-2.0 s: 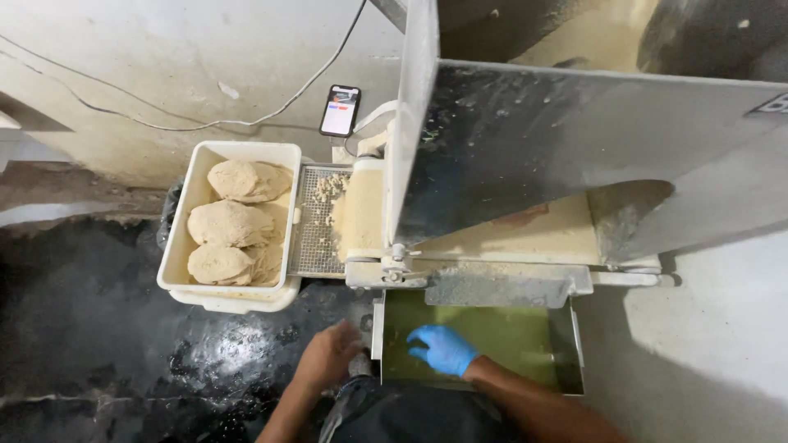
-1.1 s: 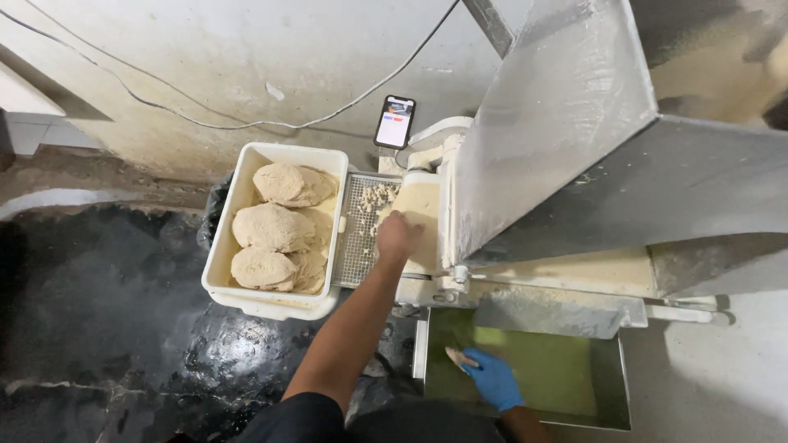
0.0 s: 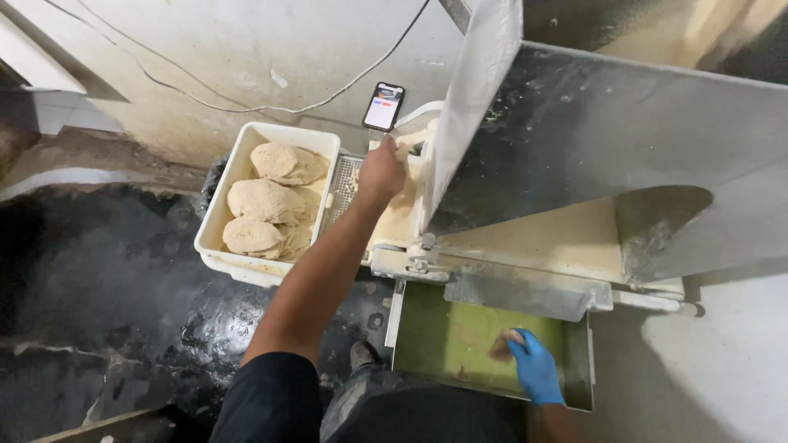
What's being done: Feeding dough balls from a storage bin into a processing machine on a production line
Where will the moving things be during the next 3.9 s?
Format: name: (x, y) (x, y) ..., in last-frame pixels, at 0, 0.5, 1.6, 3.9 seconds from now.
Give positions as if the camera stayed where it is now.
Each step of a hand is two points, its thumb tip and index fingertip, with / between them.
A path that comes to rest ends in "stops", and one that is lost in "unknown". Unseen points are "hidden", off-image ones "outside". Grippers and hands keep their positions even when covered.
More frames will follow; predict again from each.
breaded cutlet: (401, 166) (334, 161) (280, 160) (280, 160)
breaded cutlet: hidden hidden (386, 200) (523, 219)
left hand: (391, 159)/(392, 153) (309, 155)/(315, 143) (389, 188)/(377, 198) (440, 280)/(442, 268)
right hand: (510, 337)/(505, 333) (511, 342)/(502, 334) (572, 243)/(575, 244) (469, 364)/(474, 366)

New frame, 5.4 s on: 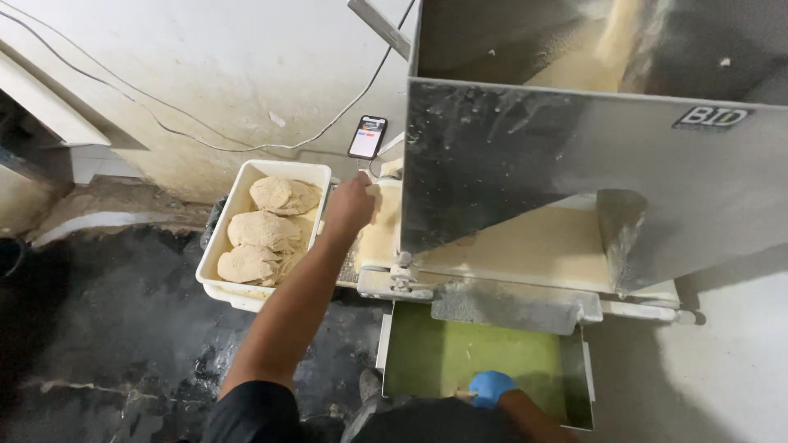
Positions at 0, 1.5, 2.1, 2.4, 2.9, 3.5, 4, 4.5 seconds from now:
breaded cutlet: hidden (369, 229) (371, 193) (373, 182) (309, 208) (249, 258) stops
chicken cutlet: (373, 203) hidden hidden hidden hidden hidden (361, 224) (361, 206)
chicken cutlet: (465, 394) (514, 357) (517, 342) (525, 305) (537, 238) hidden hidden hidden
left hand: (366, 197)/(368, 192) (379, 220)/(365, 230) (375, 198)/(365, 192) (375, 182)/(368, 174) (305, 204)/(301, 193) (228, 260)/(228, 253) (378, 224)/(364, 221) (357, 217)/(363, 211)
right hand: (455, 393)/(477, 402) (525, 358)/(525, 356) (525, 337)/(525, 328) (541, 295)/(545, 287) (480, 291)/(483, 270) (515, 390)/(516, 381) (513, 398)/(519, 391) (504, 385)/(511, 386)

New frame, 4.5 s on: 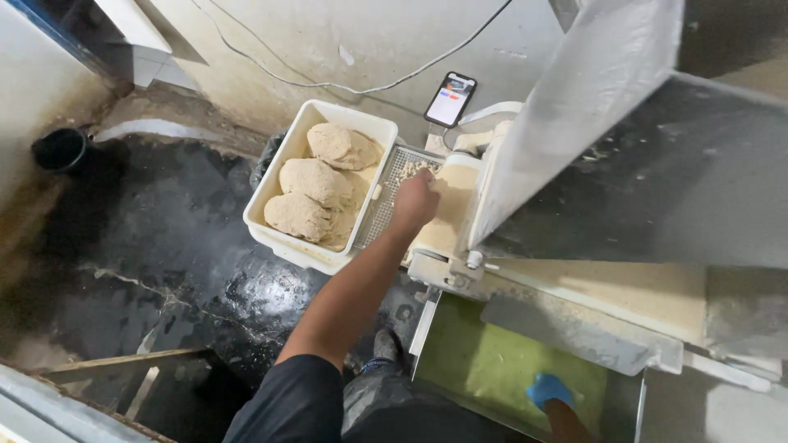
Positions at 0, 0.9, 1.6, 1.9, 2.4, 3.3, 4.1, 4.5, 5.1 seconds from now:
chicken cutlet: (433, 185) (324, 180) (309, 177) stops
chicken cutlet: hidden hidden hidden (432, 190) (432, 180) (433, 161) (499, 316) (520, 237) hidden
chicken cutlet: hidden hidden (514, 381) (505, 375) (532, 380) (515, 370) (548, 396) (569, 407) (582, 390)
left hand: (426, 196)/(433, 189) (313, 139)/(309, 143) (445, 194)/(435, 191) (440, 198)/(436, 193) (418, 181)/(427, 175) (414, 132)/(422, 129) (498, 301)/(515, 294) (541, 237)/(571, 242) (431, 246)/(425, 249)
right hand: (529, 391)/(536, 394) (512, 380)/(523, 388) (515, 374)/(528, 370) (522, 382)/(528, 376) (551, 386)/(547, 369) (523, 380)/(518, 363) (559, 393)/(559, 381) (573, 409)/(574, 398) (607, 390)/(612, 385)

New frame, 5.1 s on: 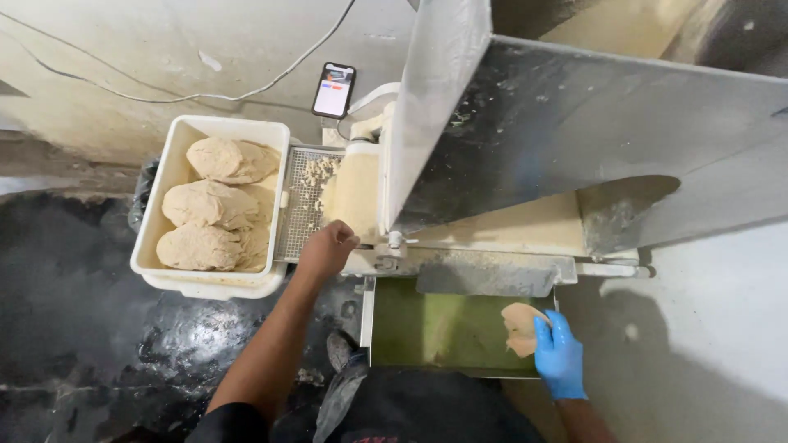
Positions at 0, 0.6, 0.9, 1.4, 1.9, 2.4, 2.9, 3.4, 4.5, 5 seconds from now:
chicken cutlet: hidden hidden hidden hidden (341, 191) (339, 173) (338, 170) (340, 160) (204, 203) (204, 203)
chicken cutlet: (522, 327) (555, 223) hidden hidden hidden hidden hidden hidden hidden (331, 178)
chicken cutlet: hidden hidden hidden (417, 340) (435, 329) (478, 324) (498, 325) (504, 319) (467, 316) (526, 226)
left hand: (359, 241)/(355, 246) (355, 191)/(350, 188) (358, 198)/(350, 190) (357, 192)/(338, 184) (349, 194)/(341, 191) (336, 181)/(333, 179) (329, 167)/(326, 159) (318, 139)/(313, 134) (345, 183)/(344, 188) (334, 184)/(330, 181)
right hand: (540, 321)/(543, 315) (579, 217)/(588, 209) (467, 249)/(476, 231) (417, 341)/(423, 341) (442, 330)/(435, 313) (474, 321)/(474, 310) (501, 324)/(506, 328) (517, 318)/(516, 315) (503, 315)/(498, 313) (574, 219)/(573, 214)

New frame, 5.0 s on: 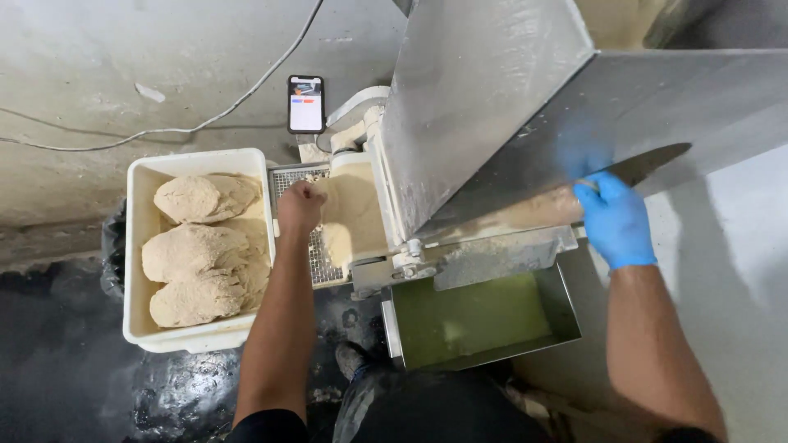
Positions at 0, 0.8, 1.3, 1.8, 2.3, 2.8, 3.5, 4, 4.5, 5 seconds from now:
chicken cutlet: (320, 193) (316, 166) (337, 249) (478, 268) (429, 221) hidden hidden hidden hidden hidden
chicken cutlet: (542, 207) (496, 197) (496, 197) (496, 197) hidden hidden (324, 181) (349, 176) (367, 278) (534, 237)
chicken cutlet: hidden hidden hidden hidden hidden hidden (437, 320) (454, 318) (457, 334) (457, 343)
left hand: (326, 199)/(319, 197) (300, 156)/(295, 150) (321, 233)/(318, 240) (471, 259)/(468, 251) (439, 244)/(439, 237) (338, 195)/(336, 214) (314, 190)/(316, 186) (328, 157)/(325, 149) (344, 251)/(343, 252) (507, 224)/(516, 213)
right hand: (576, 189)/(572, 185) (463, 347)/(457, 314) (467, 321)/(462, 322) (451, 318)/(442, 316) (458, 333)/(464, 321) (459, 321)/(457, 317) (433, 319)/(430, 314) (455, 321)/(466, 313) (465, 344)/(469, 339) (458, 346)/(463, 343)

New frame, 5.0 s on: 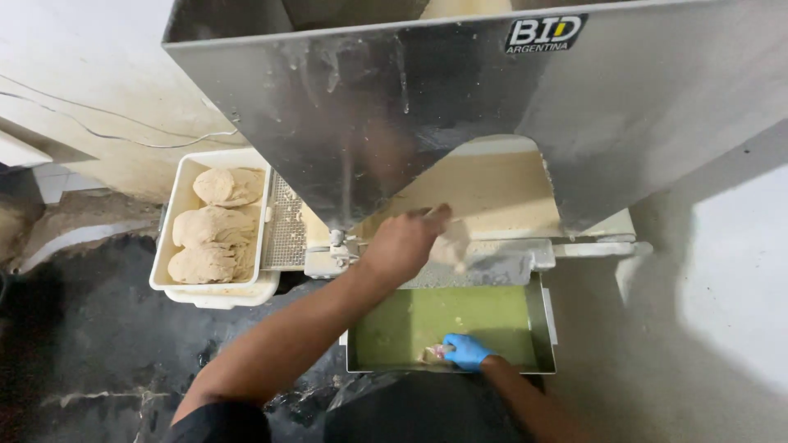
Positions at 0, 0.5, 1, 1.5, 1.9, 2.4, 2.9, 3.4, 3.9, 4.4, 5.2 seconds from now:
chicken cutlet: hidden hidden (311, 216) (289, 189) (230, 163) (224, 169) (217, 181) stops
chicken cutlet: (451, 242) (447, 199) hidden hidden hidden hidden hidden (315, 201) (300, 161) (294, 157) (223, 144)
chicken cutlet: (437, 353) (450, 355) (453, 353) (455, 345) (460, 344) (451, 330) (460, 342) (434, 304) (446, 301) (448, 291) hidden
left hand: (420, 226)/(435, 215) (351, 276)/(355, 272) (313, 201)/(312, 213) (265, 186)/(267, 166) (214, 146)/(222, 136) (208, 162)/(205, 148) (284, 185)/(275, 171) (320, 203)/(313, 204) (290, 173)/(294, 159) (271, 146)/(273, 134) (206, 136)/(210, 125)
right hand: (436, 356)/(445, 354) (456, 363)/(465, 361) (453, 364)/(463, 355) (455, 358)/(462, 351) (461, 352)/(464, 342) (456, 333)/(454, 333) (459, 345)/(465, 346) (428, 304)/(428, 301) (442, 302)/(444, 301) (449, 283)/(452, 282) (409, 321)/(413, 316)

